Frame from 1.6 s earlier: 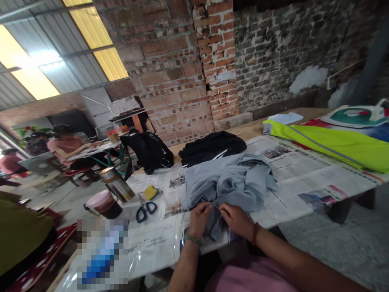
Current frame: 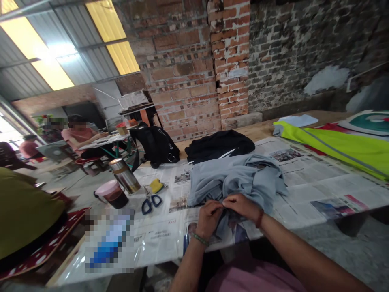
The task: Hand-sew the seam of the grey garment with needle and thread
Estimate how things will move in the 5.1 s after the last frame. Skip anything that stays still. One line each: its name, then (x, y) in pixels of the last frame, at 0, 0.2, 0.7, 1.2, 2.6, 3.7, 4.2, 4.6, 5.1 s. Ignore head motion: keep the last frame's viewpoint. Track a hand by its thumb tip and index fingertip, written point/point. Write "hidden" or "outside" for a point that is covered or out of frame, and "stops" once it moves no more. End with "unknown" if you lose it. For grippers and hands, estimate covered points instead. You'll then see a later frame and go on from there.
sewing needle with thread: (222, 204) (223, 205) (225, 199) (231, 188) (222, 171) (219, 194) (218, 199) (219, 190) (216, 201)
left hand: (222, 209)/(226, 209) (221, 210)/(226, 209) (226, 212)/(227, 209) (226, 212)/(227, 215) (218, 205)/(217, 205) (221, 207)/(222, 206) (219, 206)/(220, 206) stops
right hand: (223, 202)/(222, 208) (225, 207)/(222, 208) (226, 200)/(227, 202) (230, 185)/(232, 188) (224, 174)/(221, 174) (219, 195)/(215, 191) (217, 198)/(218, 200) (223, 196)/(217, 194) (219, 203)/(216, 204)

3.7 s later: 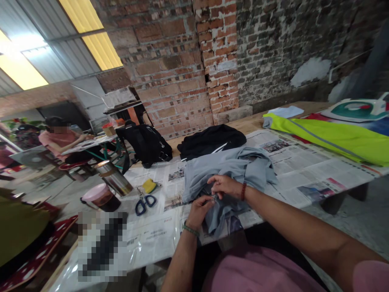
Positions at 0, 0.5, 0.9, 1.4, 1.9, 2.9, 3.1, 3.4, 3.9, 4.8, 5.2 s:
sewing needle with thread: (212, 190) (211, 194) (212, 185) (210, 196) (212, 189) (211, 151) (213, 147) (212, 161) (217, 204) (213, 197) (215, 194)
right hand: (213, 191)/(208, 187) (211, 194)/(212, 195) (217, 191)/(211, 190) (213, 198)/(210, 200) (213, 190)/(213, 191) (211, 151)/(212, 152) (212, 145)/(214, 147) (212, 163)/(212, 165) (220, 206)/(218, 211) (216, 202)/(213, 205) (218, 199)/(214, 196)

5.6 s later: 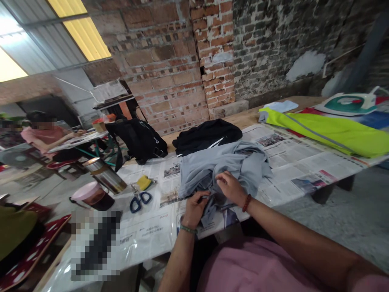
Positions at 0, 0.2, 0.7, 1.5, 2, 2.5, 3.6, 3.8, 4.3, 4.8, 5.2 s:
grey garment: (225, 173) (225, 173) (225, 175) (224, 181) (224, 183) (224, 181) (225, 175) stops
sewing needle with thread: (216, 177) (208, 183) (208, 188) (209, 171) (210, 160) (215, 146) (208, 190) (207, 191) (210, 190) (209, 182) (205, 193)
right hand: (218, 182)/(215, 180) (211, 184)/(208, 186) (209, 188)/(208, 190) (209, 174)/(209, 176) (211, 161)/(209, 161) (216, 147)/(215, 147) (214, 192)/(207, 196) (213, 193)/(206, 198) (214, 196)/(211, 199) (216, 189)/(208, 185) (207, 201)/(205, 198)

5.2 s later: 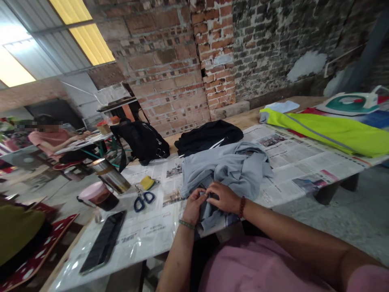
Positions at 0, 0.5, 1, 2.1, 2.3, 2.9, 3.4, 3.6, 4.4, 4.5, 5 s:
sewing needle with thread: (206, 192) (206, 192) (211, 184) (218, 144) (220, 143) (212, 202) (211, 197) (211, 196) (207, 184) (209, 185) (210, 198)
right hand: (209, 200)/(207, 197) (208, 197)/(206, 198) (211, 186)/(211, 188) (218, 145)/(219, 145) (219, 143)/(220, 144) (213, 204)/(213, 208) (214, 201)/(214, 205) (213, 200)/(213, 204) (216, 200)/(206, 184) (216, 200)/(208, 186) (217, 202)/(210, 199)

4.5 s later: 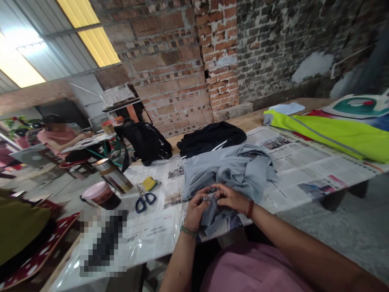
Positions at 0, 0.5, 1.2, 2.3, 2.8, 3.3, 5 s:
grey garment: (229, 178) (228, 179) (227, 179) (227, 179) (227, 186) (227, 186) (229, 184)
sewing needle with thread: (211, 187) (212, 201) (214, 194) (225, 183) (229, 160) (239, 154) hidden
left hand: (209, 201)/(209, 200) (203, 197)/(204, 195) (214, 201)/(215, 198) (214, 206)/(215, 198) (214, 206)/(216, 199) (214, 206)/(216, 199) (241, 233)/(242, 219)
right hand: (218, 203)/(210, 188) (220, 205)/(212, 202) (215, 197)/(214, 198) (224, 182)/(227, 183) (229, 160)/(231, 159) (239, 153)/(241, 154) unknown

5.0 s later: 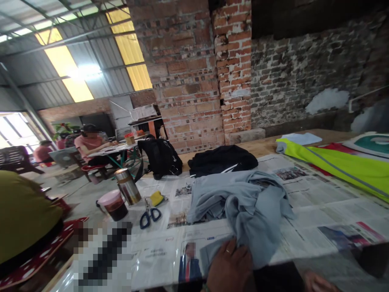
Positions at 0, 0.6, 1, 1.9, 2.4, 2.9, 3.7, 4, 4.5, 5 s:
sewing needle with thread: hidden (246, 219) (268, 225) (297, 259) (324, 251) (351, 243) (263, 204) (261, 199) (265, 187) (258, 209)

